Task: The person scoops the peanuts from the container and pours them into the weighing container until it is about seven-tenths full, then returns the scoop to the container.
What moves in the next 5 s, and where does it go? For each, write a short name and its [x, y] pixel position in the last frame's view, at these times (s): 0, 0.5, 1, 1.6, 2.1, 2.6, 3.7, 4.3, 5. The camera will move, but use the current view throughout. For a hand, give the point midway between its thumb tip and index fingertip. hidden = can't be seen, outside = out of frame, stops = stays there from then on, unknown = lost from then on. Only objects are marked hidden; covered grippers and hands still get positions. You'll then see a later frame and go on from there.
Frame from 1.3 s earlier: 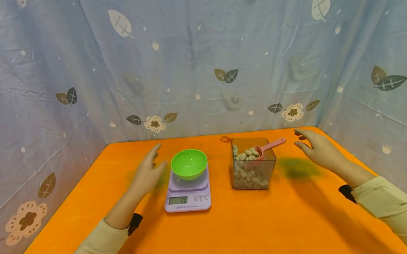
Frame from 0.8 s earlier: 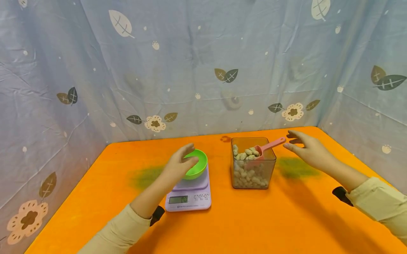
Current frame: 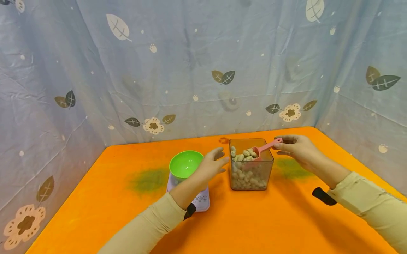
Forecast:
pink plastic scoop: [259, 150] [256, 148] [254, 148] [252, 148] [256, 146] [262, 143] [242, 135] [227, 139] [209, 147]
left hand: [228, 153] [234, 151] [234, 151] [234, 152] [233, 151] [223, 151] [167, 153] [171, 166] [172, 167]
right hand: [277, 140] [265, 140] [261, 140] [263, 138] [270, 139] [279, 136] [258, 127] [241, 131] [218, 138]

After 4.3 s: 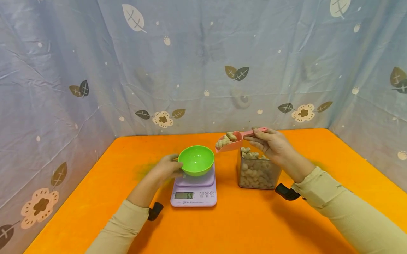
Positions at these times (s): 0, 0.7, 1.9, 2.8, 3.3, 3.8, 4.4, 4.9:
pink plastic scoop: [239, 137] [220, 144] [259, 129] [282, 137] [276, 142] [271, 148] [266, 151] [266, 146]
left hand: [181, 161] [182, 162] [171, 154] [211, 148] [234, 150] [243, 149] stops
right hand: [255, 130] [230, 135] [278, 121] [292, 125] [279, 131] [267, 143] [262, 146] [268, 135]

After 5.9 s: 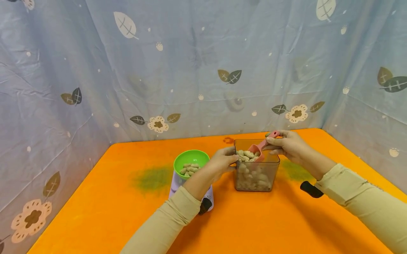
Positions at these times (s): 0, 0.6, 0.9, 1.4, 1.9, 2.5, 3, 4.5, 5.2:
pink plastic scoop: [259, 148] [260, 147] [264, 145] [268, 143] [272, 135] [259, 129] [240, 130] [218, 138] [249, 127]
left hand: [239, 152] [240, 151] [239, 151] [239, 151] [238, 151] [206, 146] [175, 146] [174, 166] [170, 152]
right hand: [267, 138] [274, 137] [278, 137] [285, 136] [290, 127] [277, 120] [256, 122] [228, 129] [265, 117]

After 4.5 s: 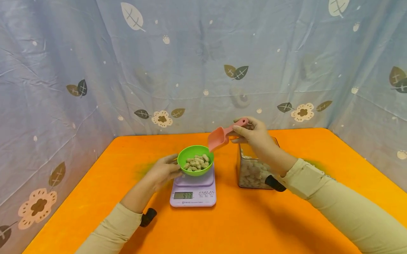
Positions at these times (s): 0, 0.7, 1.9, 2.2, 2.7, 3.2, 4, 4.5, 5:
pink plastic scoop: [224, 134] [256, 123] [276, 137] [273, 141] [269, 146] [264, 149] [261, 145] [265, 141] [270, 139]
left hand: [178, 161] [175, 147] [227, 148] [236, 146] [244, 148] stops
right hand: [235, 125] [273, 114] [288, 125] [280, 130] [265, 141] [261, 142] [272, 134] [279, 132] [286, 130]

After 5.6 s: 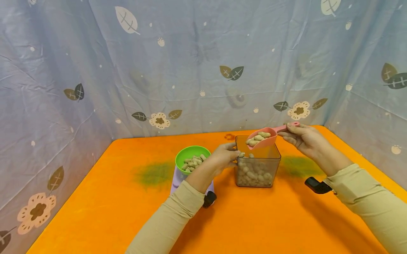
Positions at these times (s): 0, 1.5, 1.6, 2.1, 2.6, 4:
pink plastic scoop: [272, 133] [236, 129] [233, 131] [222, 138] [214, 138] [266, 135]
left hand: [240, 148] [176, 146] [175, 149] [176, 160] [177, 161] [171, 162]
right hand: [289, 124] [251, 120] [248, 121] [236, 129] [224, 129] [282, 125]

